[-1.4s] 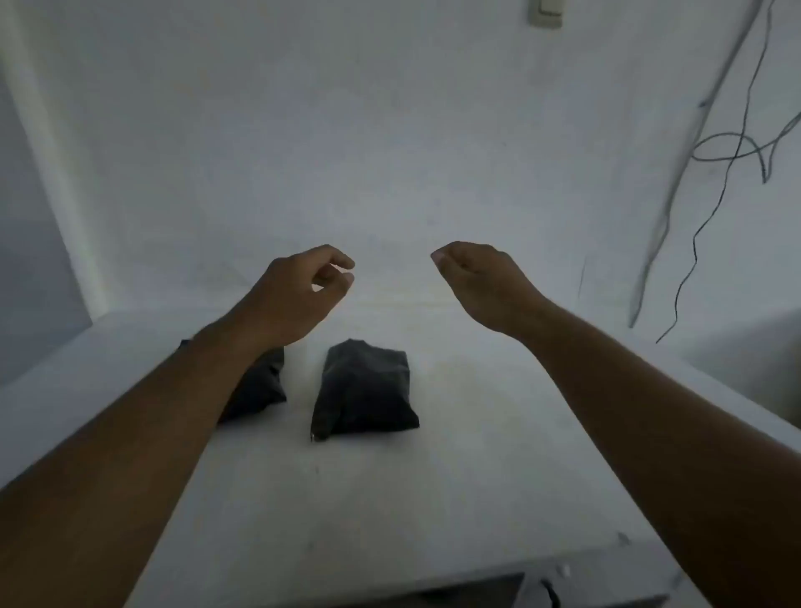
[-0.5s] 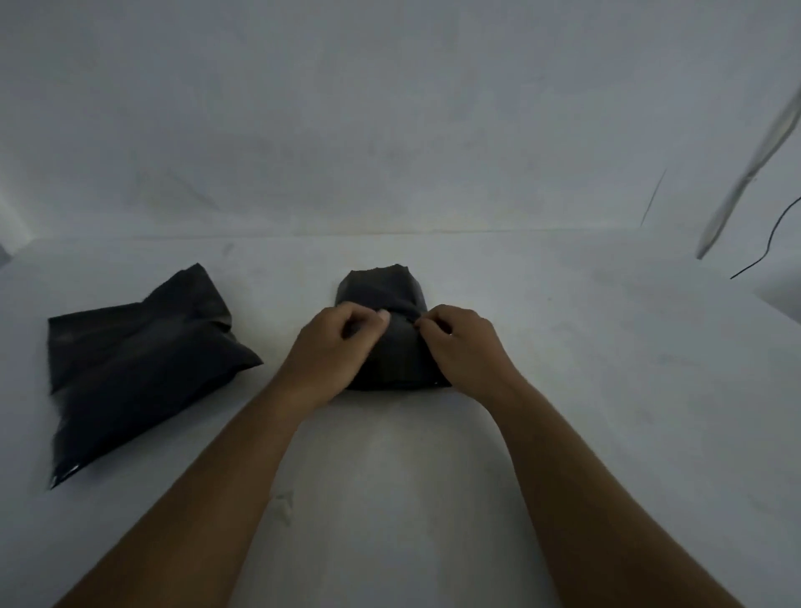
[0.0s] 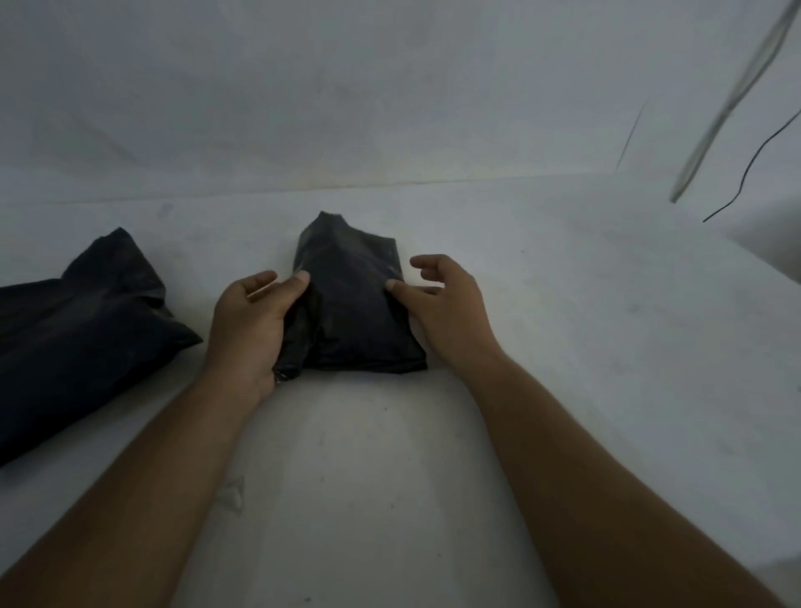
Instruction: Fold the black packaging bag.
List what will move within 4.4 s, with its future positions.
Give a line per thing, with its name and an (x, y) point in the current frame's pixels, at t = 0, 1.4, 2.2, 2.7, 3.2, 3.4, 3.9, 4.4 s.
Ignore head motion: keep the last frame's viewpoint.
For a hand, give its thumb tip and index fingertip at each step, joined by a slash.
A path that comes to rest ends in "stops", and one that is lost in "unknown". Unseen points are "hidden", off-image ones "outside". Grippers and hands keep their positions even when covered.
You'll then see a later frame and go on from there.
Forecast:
small black plastic packaging bag: (352, 301) (363, 308) (339, 313) (356, 339) (364, 334) (362, 341) (362, 318) (363, 312)
left hand: (308, 270)/(289, 275) (342, 289)/(353, 297) (310, 274)/(332, 285) (332, 305)/(343, 300) (338, 286)/(350, 289) (327, 300)/(340, 283) (321, 261)/(333, 273) (329, 283)/(335, 271)
right hand: (391, 279)/(412, 261) (398, 267)/(391, 278) (387, 270)/(416, 322) (387, 272)/(372, 288) (388, 269)/(375, 284) (375, 291)/(364, 289) (394, 271)/(384, 274) (401, 274)/(391, 269)

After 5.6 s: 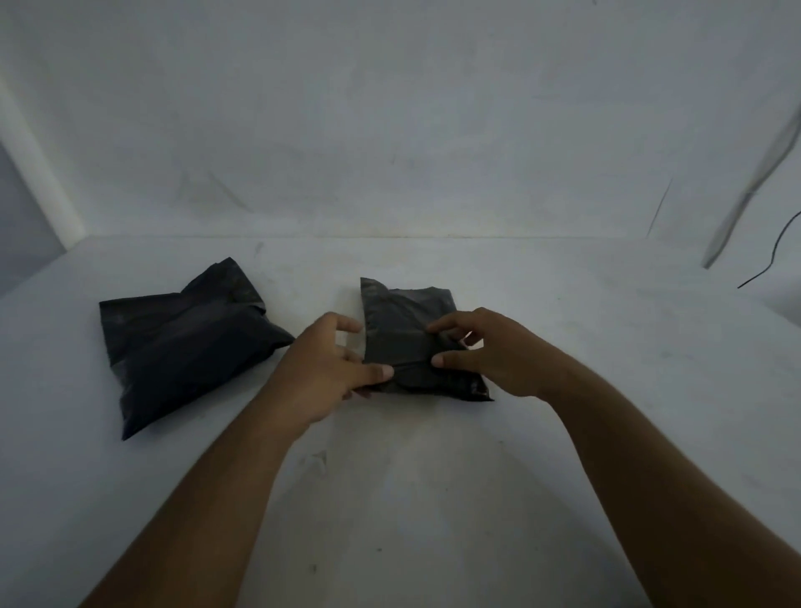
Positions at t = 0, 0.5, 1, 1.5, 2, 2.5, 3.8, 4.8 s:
small black plastic packaging bag: (416, 340) (419, 365) (420, 368) (421, 369) (433, 360) (437, 355) (438, 374) (443, 377)
left hand: (396, 370)/(364, 331) (415, 352)/(409, 348) (398, 300)/(370, 317) (401, 304)/(406, 309) (421, 296)/(418, 294) (421, 289)/(420, 291) (436, 329)/(433, 323) (437, 328)/(429, 318)
right hand: (436, 358)/(428, 329) (443, 371)/(441, 338) (444, 341)/(442, 344) (417, 321)/(414, 315) (448, 305)/(439, 302) (448, 303)/(443, 295) (447, 311)/(440, 318) (464, 304)/(465, 312)

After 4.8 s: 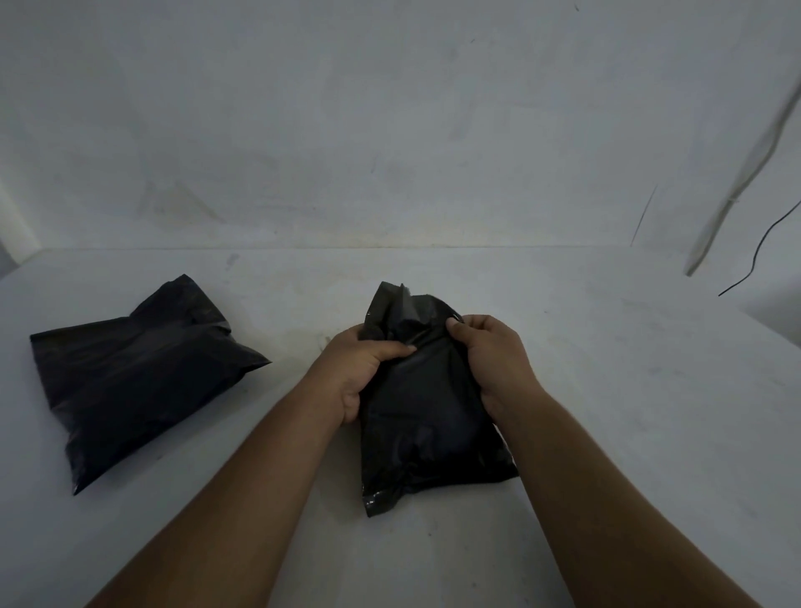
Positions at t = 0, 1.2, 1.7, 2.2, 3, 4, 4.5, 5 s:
small black plastic packaging bag: (425, 401) (429, 368) (431, 362) (441, 389) (451, 393) (434, 351) (432, 342) (450, 344)
left hand: (418, 350)/(410, 338) (417, 337)/(416, 335) (415, 330)/(409, 315) (405, 354)/(422, 338) (404, 378)/(413, 372) (393, 364)/(404, 330) (399, 333)/(413, 333) (390, 335)/(409, 319)
right hand: (446, 323)/(449, 330) (438, 337)/(439, 321) (452, 349)/(436, 328) (463, 342)/(444, 335) (476, 349)/(483, 345) (470, 342)/(454, 351) (463, 351)/(443, 331) (470, 320)/(466, 322)

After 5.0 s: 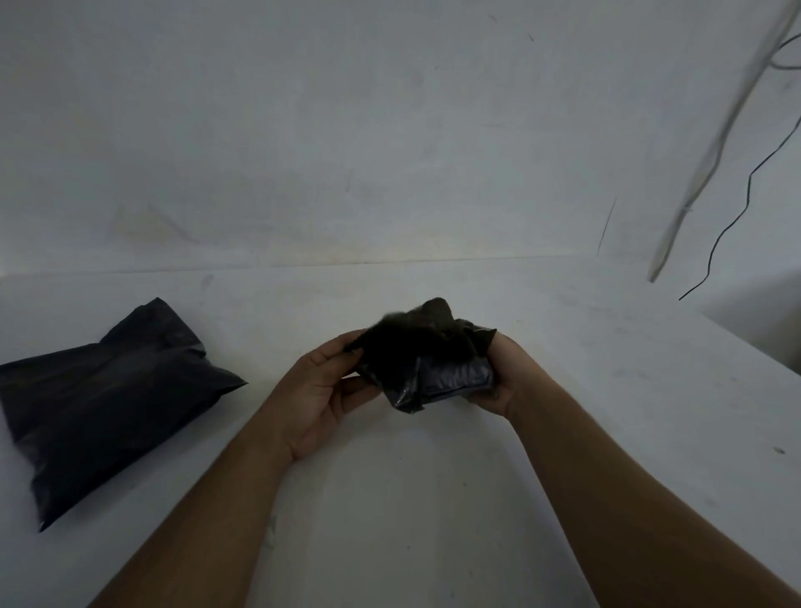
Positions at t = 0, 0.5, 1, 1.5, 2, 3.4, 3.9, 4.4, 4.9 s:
small black plastic packaging bag: (424, 357) (431, 396) (436, 406) (438, 412) (438, 401) (431, 411) (430, 411) (413, 405) (410, 405)
left hand: (366, 352)/(383, 335) (384, 334)/(367, 376) (408, 427)/(376, 392) (413, 444)/(393, 389) (440, 431)/(419, 355) (445, 419)/(438, 359) (440, 415)/(439, 359) (476, 447)/(434, 386) (441, 429)/(432, 394)
right hand: (443, 334)/(439, 335) (458, 351)/(457, 356) (423, 337)/(434, 338) (451, 388)/(463, 382) (465, 402)/(476, 391) (478, 362)/(501, 376) (451, 358)/(451, 366) (458, 369)/(459, 373) (454, 363)/(453, 368)

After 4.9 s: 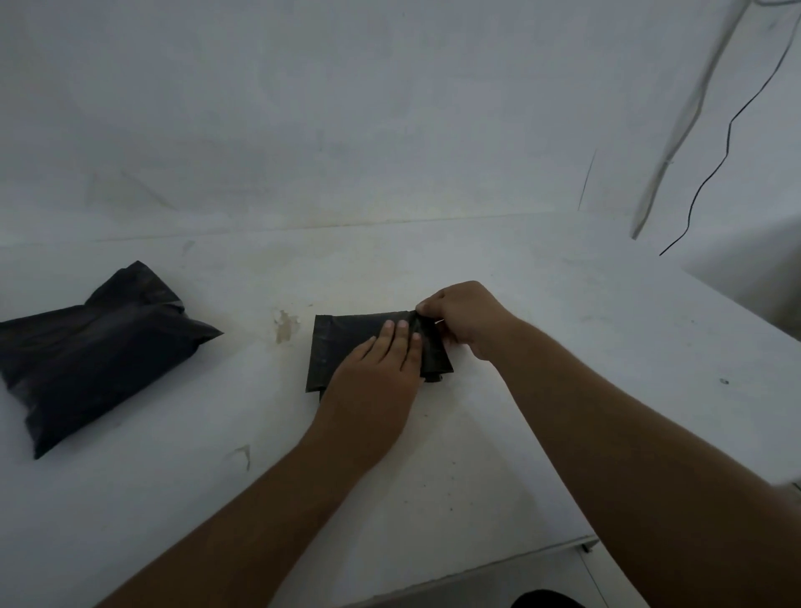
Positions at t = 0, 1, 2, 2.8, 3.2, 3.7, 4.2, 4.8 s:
small black plastic packaging bag: (379, 351) (380, 353) (381, 363) (355, 364) (356, 362) (369, 353) stops
left hand: (406, 370)/(399, 340) (429, 320)/(404, 348) (391, 339)/(388, 306) (351, 385)/(323, 299) (340, 371)/(323, 308) (299, 386)/(317, 372) (338, 398)/(317, 376) (325, 392)/(332, 361)
right hand: (421, 312)/(421, 317) (443, 372)/(445, 379) (421, 361)/(411, 336) (377, 334)/(388, 308) (379, 332)/(389, 310) (385, 326)/(392, 323) (384, 324)/(392, 333) (383, 324)/(389, 330)

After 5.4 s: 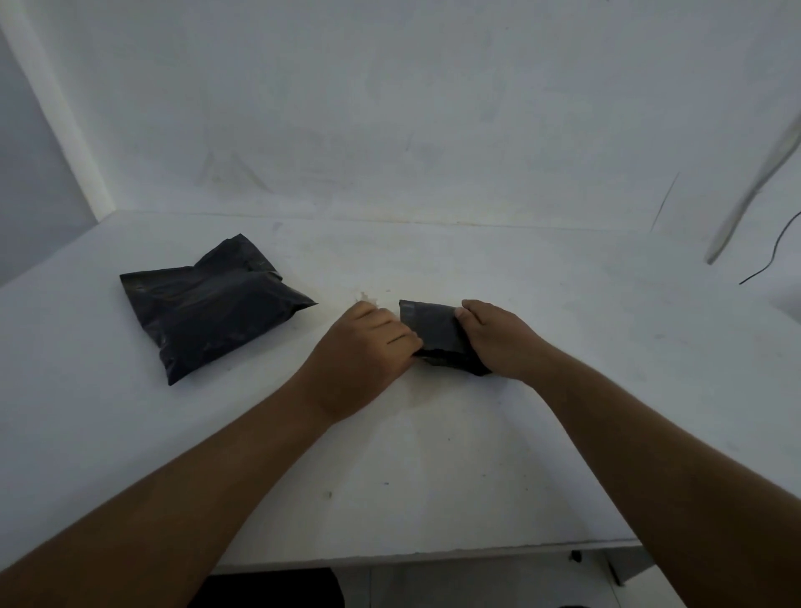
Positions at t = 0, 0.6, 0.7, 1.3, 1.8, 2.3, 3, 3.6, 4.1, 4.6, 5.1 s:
small black plastic packaging bag: (447, 335) (447, 341) (446, 341) (443, 329) (445, 330) (434, 331) (437, 325) (423, 324) (429, 324) (428, 321) (430, 328)
left hand: (413, 344)/(411, 343) (405, 352)/(409, 353) (406, 352)/(410, 352) (397, 335)/(407, 317) (418, 338)/(417, 335) (423, 363)/(429, 305) (417, 348)/(417, 326) (375, 342)/(385, 326) (376, 338)/(393, 320) (440, 343)/(436, 324) (425, 348)/(413, 356)
right hand: (460, 306)/(472, 334) (456, 319)/(451, 307) (456, 317)/(451, 312) (450, 353)/(447, 305) (463, 356)/(451, 304) (458, 345)/(435, 313) (473, 351)/(459, 320) (464, 349)/(482, 346) (471, 351)/(502, 345) (474, 344)/(498, 341) (467, 357)/(486, 357)

